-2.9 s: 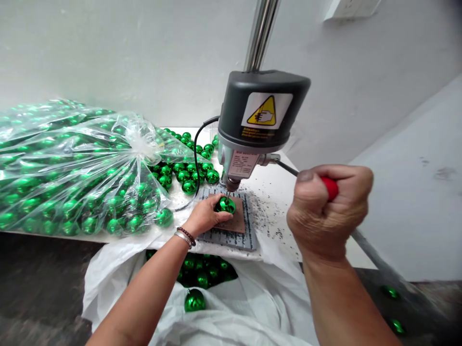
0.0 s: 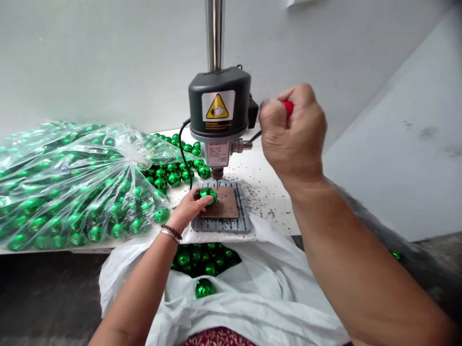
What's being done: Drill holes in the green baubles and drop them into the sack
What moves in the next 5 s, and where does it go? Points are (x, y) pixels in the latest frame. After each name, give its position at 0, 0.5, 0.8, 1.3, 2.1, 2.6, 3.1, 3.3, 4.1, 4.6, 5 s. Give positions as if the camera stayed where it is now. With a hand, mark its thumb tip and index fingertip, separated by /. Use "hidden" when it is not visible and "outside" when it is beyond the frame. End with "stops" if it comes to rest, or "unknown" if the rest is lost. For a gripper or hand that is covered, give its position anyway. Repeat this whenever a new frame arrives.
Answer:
drill press lever with red knob: (285, 109) (279, 84) (280, 84) (281, 87) (288, 127) (283, 155) (278, 170) (272, 184) (287, 107) (291, 106) (292, 106)
shiny green bauble: (208, 197) (216, 194) (221, 196) (219, 197) (220, 198) (215, 199) (211, 198) (210, 198) (175, 275) (157, 246) hidden
shiny green bauble: hidden hidden hidden hidden hidden hidden hidden hidden hidden (190, 178) (179, 183)
left hand: (213, 197)/(208, 191) (217, 200)/(211, 189) (224, 204)/(217, 187) (218, 195)/(215, 191) (223, 204)/(214, 187) (224, 204)/(218, 190) (223, 205)/(221, 194) (223, 205)/(220, 195) (188, 204)/(189, 194) (193, 185)/(193, 174) (182, 183)/(181, 172)
right hand: (266, 99)/(272, 112) (266, 73)/(275, 91) (266, 73)/(275, 91) (274, 71)/(278, 90) (269, 120)/(280, 128) (268, 147)/(271, 151) (265, 162)/(267, 166) (260, 175)/(264, 176) (267, 104)/(271, 110) (268, 100)/(272, 112) (272, 101)/(273, 110)

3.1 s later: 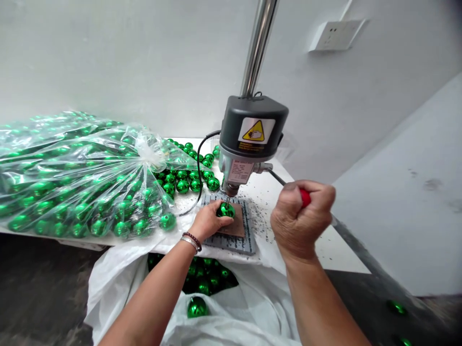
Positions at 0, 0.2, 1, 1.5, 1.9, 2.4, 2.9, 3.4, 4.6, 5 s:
drill press lever with red knob: (302, 197) (293, 209) (320, 140) (325, 140) (325, 140) (320, 131) (312, 116) (313, 117) (325, 145) (318, 179)
shiny green bauble: (226, 211) (226, 212) (187, 287) (171, 252) hidden hidden hidden hidden hidden hidden
shiny green bauble: hidden hidden hidden (199, 184) (191, 188) (220, 209) (227, 209) (233, 210) (226, 207) (226, 208)
left hand: (231, 220)/(229, 209) (231, 220)/(229, 210) (197, 213)/(198, 203) (201, 194)/(201, 183) (195, 190)/(194, 180) (220, 212)/(217, 203) (225, 214)/(221, 203) (232, 218)/(226, 202) (233, 219)/(229, 214) (232, 219)/(229, 214)
right hand: (290, 187)/(291, 191) (282, 198)/(284, 200) (299, 134)/(302, 140) (302, 131)/(303, 141) (305, 131)/(304, 140) (301, 121)/(308, 134) (299, 106)/(309, 122) (300, 107)/(310, 121) (307, 135)/(312, 145) (301, 170)/(305, 177)

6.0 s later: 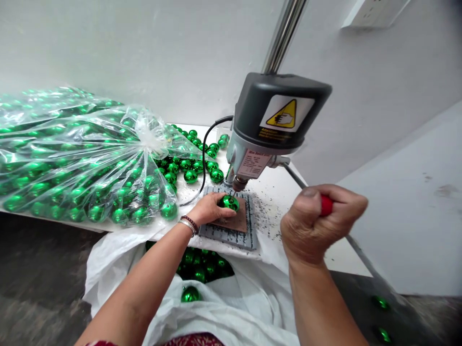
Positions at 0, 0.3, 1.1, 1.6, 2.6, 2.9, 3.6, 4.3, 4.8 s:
drill press lever with red knob: (324, 205) (358, 162) (371, 132) (371, 132) (370, 131) (372, 130) (371, 130) (360, 170) (342, 187)
shiny green bauble: (230, 205) (229, 204) (174, 257) hidden hidden hidden hidden hidden hidden
shiny green bauble: hidden hidden (191, 173) (192, 173) (220, 203) (221, 200) (229, 204) stops
left hand: (235, 214)/(231, 209) (234, 214)/(232, 207) (194, 176)/(189, 172) (201, 180)/(194, 165) (225, 211)/(222, 193) (225, 203)/(222, 191) (233, 212)/(231, 194) (235, 214)/(234, 201) (234, 214)/(232, 199)
right hand: (302, 196)/(305, 199) (331, 151)/(333, 160) (341, 117)/(330, 127) (346, 116)/(331, 129) (339, 113)/(359, 129) (356, 112)/(358, 127) (338, 113)/(366, 131) (340, 156)/(338, 169) (326, 176)/(319, 180)

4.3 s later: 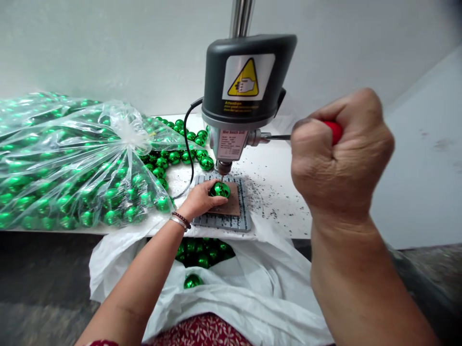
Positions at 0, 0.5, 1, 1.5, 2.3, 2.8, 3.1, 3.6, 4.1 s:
drill press lever with red knob: (331, 133) (316, 155) (294, 183) (337, 81) (338, 84) (343, 83) (343, 91) (339, 86) (332, 84)
shiny green bauble: (220, 192) (220, 192) (219, 191) (215, 193) (205, 224) hidden hidden hidden hidden
shiny green bauble: hidden hidden hidden hidden hidden hidden hidden (176, 165) (198, 188)
left hand: (225, 200)/(224, 187) (225, 200)/(223, 186) (225, 201)/(224, 189) (223, 201)/(220, 191) (205, 234)/(206, 209) unknown
right hand: (311, 121)/(310, 136) (299, 146)/(294, 151) (280, 174)/(277, 176) (312, 64)/(307, 86) (311, 75)/(313, 91) (306, 76)/(305, 94) (307, 79)/(309, 96) (306, 80)/(307, 91) (303, 73)/(307, 90)

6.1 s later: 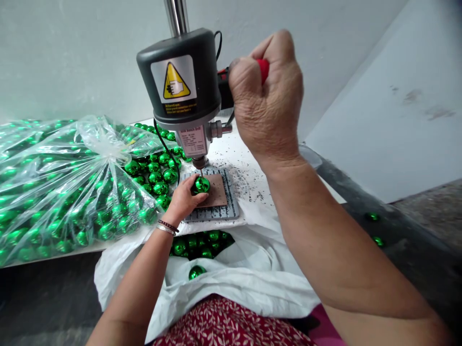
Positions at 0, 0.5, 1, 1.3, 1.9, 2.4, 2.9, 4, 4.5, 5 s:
drill press lever with red knob: (261, 70) (260, 71) (261, 70) (263, 85) (259, 134) (256, 151) (250, 170) (263, 82) (264, 86) (263, 88)
shiny green bauble: hidden hidden hidden hidden hidden hidden hidden (164, 203) (170, 200) (183, 196)
left hand: (208, 195)/(202, 176) (204, 183)/(202, 176) (210, 192)/(205, 177) (211, 193)/(204, 176) (211, 193)/(205, 177) (211, 194)/(205, 177) (211, 195)/(204, 177) (168, 211)/(164, 203) (177, 205)/(168, 186) (179, 188)/(181, 182)
right hand: (236, 60)/(255, 70) (236, 62)/(255, 73) (236, 57)/(255, 70) (239, 72)/(256, 85) (243, 127)/(247, 133) (241, 144)/(243, 149) (237, 164)/(240, 166) (242, 81)/(243, 90) (238, 80)/(245, 91) (239, 82)/(247, 92)

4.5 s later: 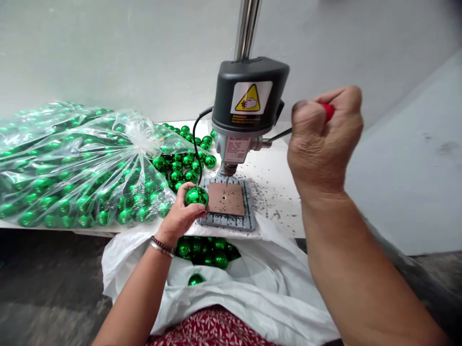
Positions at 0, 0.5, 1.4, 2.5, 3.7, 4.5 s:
drill press lever with red knob: (326, 112) (326, 114) (324, 115) (324, 116) (321, 134) (313, 154)
shiny green bauble: (196, 198) (206, 197) (214, 190) (219, 190) (225, 194) (225, 194)
left hand: (204, 204)/(194, 184) (205, 188)/(204, 183) (222, 196)/(214, 181) (224, 195)/(219, 183) (230, 202)/(228, 190) (230, 203)/(230, 191)
right hand: (301, 103)/(306, 113) (301, 105)/(308, 114) (297, 103)/(313, 113) (304, 101)/(316, 113) (300, 124)/(306, 136) (298, 145)/(297, 150)

